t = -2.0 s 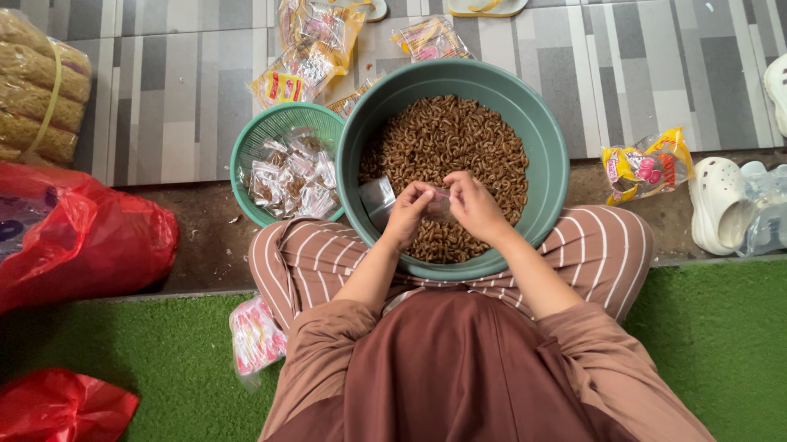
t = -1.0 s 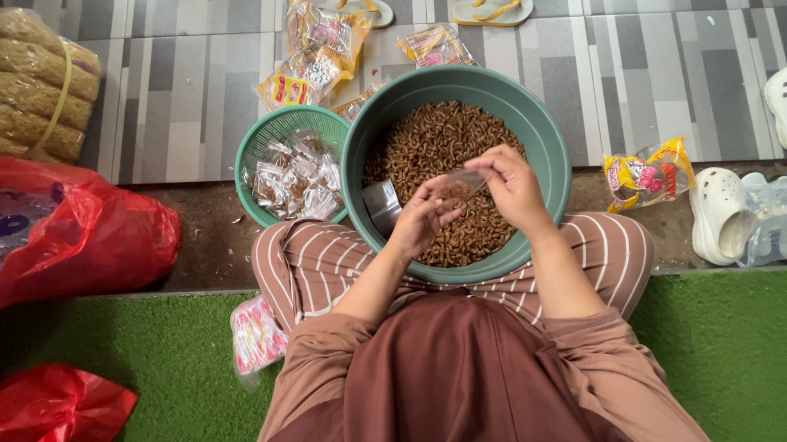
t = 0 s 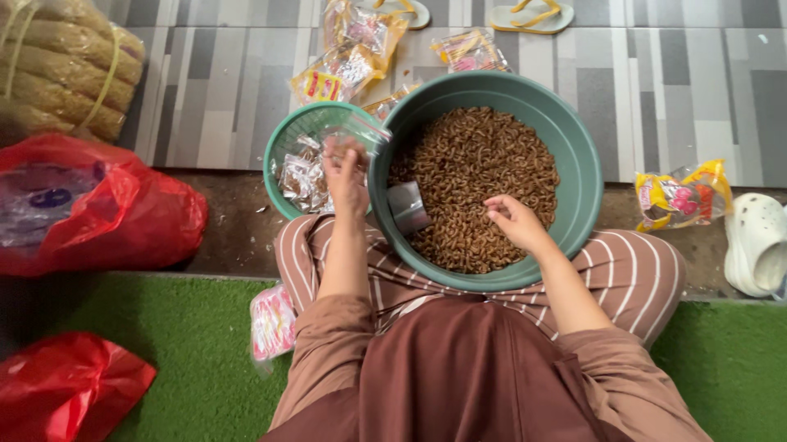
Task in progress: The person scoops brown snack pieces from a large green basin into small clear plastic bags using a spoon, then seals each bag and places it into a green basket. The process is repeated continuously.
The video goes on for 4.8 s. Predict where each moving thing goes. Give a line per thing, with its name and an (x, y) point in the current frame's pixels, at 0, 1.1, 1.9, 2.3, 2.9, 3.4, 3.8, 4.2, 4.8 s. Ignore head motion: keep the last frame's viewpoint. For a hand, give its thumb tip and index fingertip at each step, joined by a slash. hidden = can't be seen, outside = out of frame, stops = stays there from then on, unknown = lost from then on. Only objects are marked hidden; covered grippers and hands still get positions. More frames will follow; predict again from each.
small clear zip bag: hidden (427, 208) (468, 199) (474, 207) (472, 215) (468, 204) (494, 223) (458, 210) (463, 217)
left hand: (350, 154)/(334, 140) (406, 188)/(407, 189) (447, 194)/(438, 181) (476, 218)/(468, 217) (472, 221)/(468, 223) (476, 216)/(471, 219) (481, 238)/(494, 212) (468, 220)/(458, 191) (382, 143)/(369, 120)
right hand: (489, 214)/(487, 205) (483, 228)/(479, 220) (486, 210)/(481, 212) (478, 223)/(480, 220) (477, 224)/(480, 227) (483, 222)/(476, 212) (481, 227)/(484, 206) (541, 202)/(549, 181) (527, 215)/(538, 191)

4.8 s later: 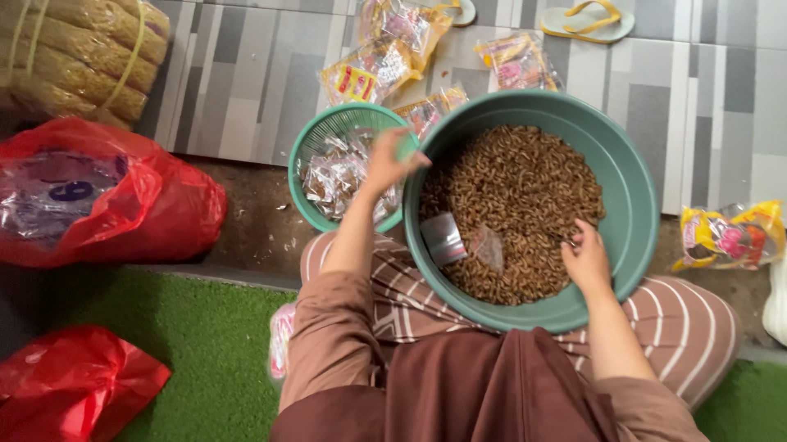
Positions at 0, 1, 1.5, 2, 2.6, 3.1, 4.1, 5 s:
small clear zip bag of snacks: hidden (362, 123) (429, 104) (455, 141) hidden hidden hidden hidden
small clear zip bag: (488, 248) (488, 248) (488, 248) (488, 248) (488, 248) (512, 250) (536, 250) (481, 221)
left hand: (420, 158)/(407, 131) (354, 122)/(351, 125) (431, 130)/(424, 96) (436, 136)/(454, 124) (392, 144)/(377, 123) (497, 236)/(492, 223) (513, 263)/(537, 239) (490, 224)/(477, 198)
right hand: (563, 243)/(578, 219) (570, 248)/(589, 226) (573, 245)/(588, 218) (566, 242)/(577, 218) (565, 247)/(570, 226) (565, 244)/(574, 221) (516, 251)/(518, 238) (508, 228)/(511, 221)

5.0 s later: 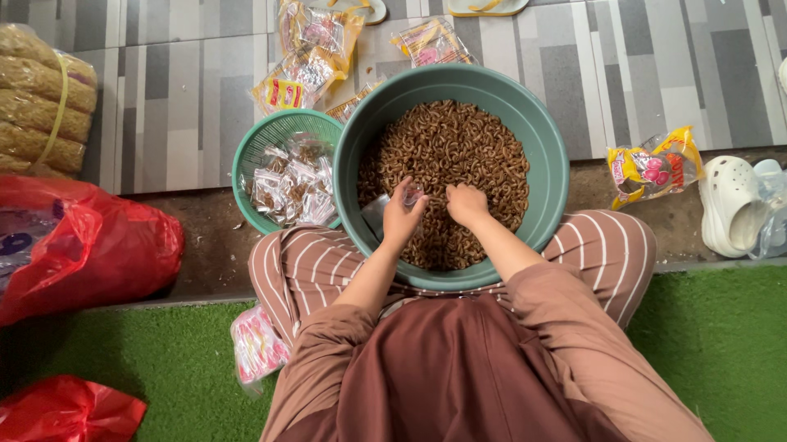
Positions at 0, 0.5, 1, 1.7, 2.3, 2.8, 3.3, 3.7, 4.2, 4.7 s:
small clear zip bag: (412, 195) (413, 195) (410, 195) (424, 200) (419, 200) (408, 199) (408, 193) (412, 192) (423, 197) (411, 212)
metal spoon: hidden (476, 167) (466, 187) (491, 172) (483, 172) (466, 202) (468, 203) (474, 196) (457, 184) (504, 193)
left hand: (426, 197)/(410, 176) (429, 197)/(409, 181) (427, 196)/(407, 180) (441, 210)/(424, 181) (428, 192)/(423, 171) (389, 185)/(420, 163) (421, 186)/(412, 166) (427, 189)/(409, 166) (444, 205)/(421, 169) (397, 184)/(425, 169)
right hand: (450, 200)/(452, 193) (491, 160)/(482, 163) (469, 178)/(460, 188) (516, 157)/(504, 164) (499, 162)/(495, 168) (479, 183)/(471, 193) (484, 185)/(474, 195) (495, 177)/(484, 187) (481, 177)/(473, 181) (510, 177)/(512, 181)

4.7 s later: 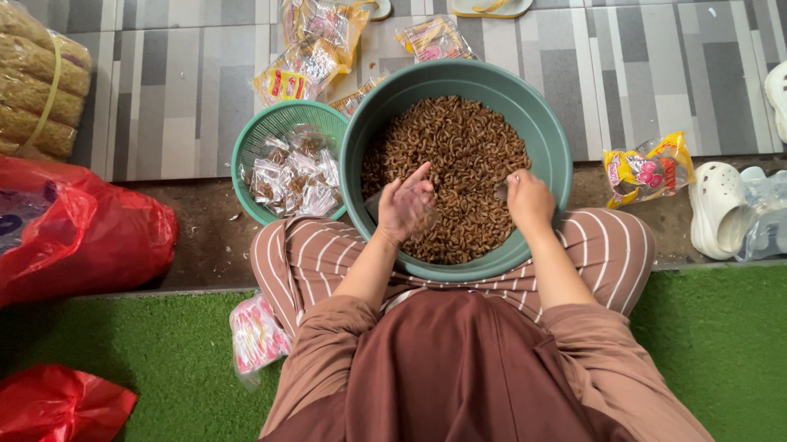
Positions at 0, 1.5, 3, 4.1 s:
small clear zip bag: (414, 206) (448, 209) (443, 208) (349, 145)
left hand: (401, 178)/(428, 164) (445, 200)/(459, 198) (444, 204)/(443, 205) (326, 141)/(329, 140)
right hand: (511, 176)/(513, 180) (468, 190)/(464, 190) (448, 206)/(454, 207) (459, 209)/(463, 193)

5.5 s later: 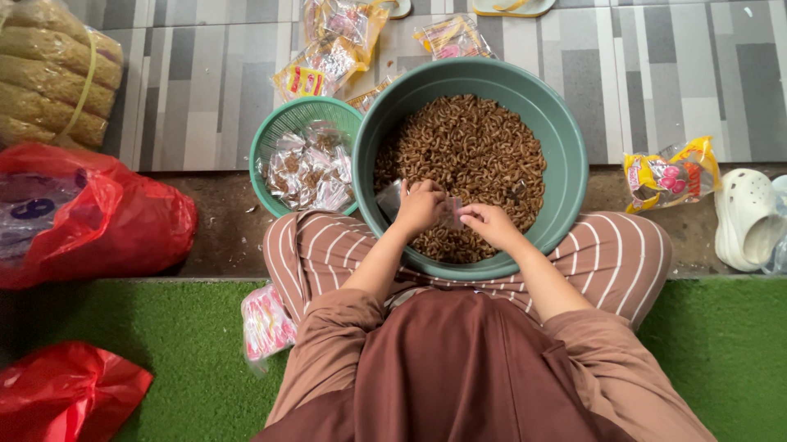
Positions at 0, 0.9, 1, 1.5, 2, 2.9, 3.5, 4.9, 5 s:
small clear zip bag: (450, 212) (459, 211) (458, 210) (455, 197) (476, 210) (438, 194) stops
metal spoon: (518, 188) (518, 188) (518, 188) (518, 188) (518, 188) (520, 179) (492, 201) (477, 186) (490, 176)
left hand: (443, 207)/(445, 203) (459, 217)/(456, 219) (461, 216)/(454, 218) (456, 208)/(451, 211) (467, 228)/(474, 196) (451, 195)/(443, 183) (457, 202)/(445, 180) stops
right hand: (463, 219)/(460, 214) (464, 216)/(466, 220) (465, 215)/(467, 219) (467, 216)/(463, 215) (467, 219)/(467, 200) (524, 173)/(523, 173) (503, 186)/(494, 195) (505, 179)/(496, 182) (513, 170)/(504, 172)

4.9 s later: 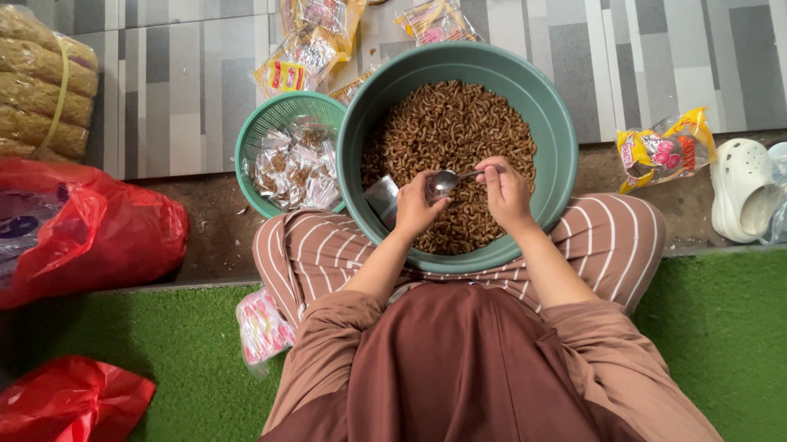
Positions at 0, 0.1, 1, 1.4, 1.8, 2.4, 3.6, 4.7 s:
small clear zip bag: (434, 190) (432, 188) (423, 187) (430, 186) (426, 186) (440, 194) (459, 171) (460, 184)
metal spoon: (465, 176) (477, 164) (488, 175) (485, 160) (498, 159) hidden hidden hidden
left hand: (447, 201)/(434, 174) (447, 196)/(433, 173) (441, 188)/(420, 162) (445, 195)/(427, 166) (445, 193)/(425, 164) (454, 202)/(439, 167) (449, 193)/(451, 188) (441, 188)/(453, 193)
right hand: (493, 166)/(484, 169) (502, 157)/(492, 159) (516, 159)/(503, 165) (517, 149)/(503, 154) (512, 157)/(509, 155) (459, 194)/(461, 174) (459, 191)/(459, 183) (465, 183)/(454, 183)

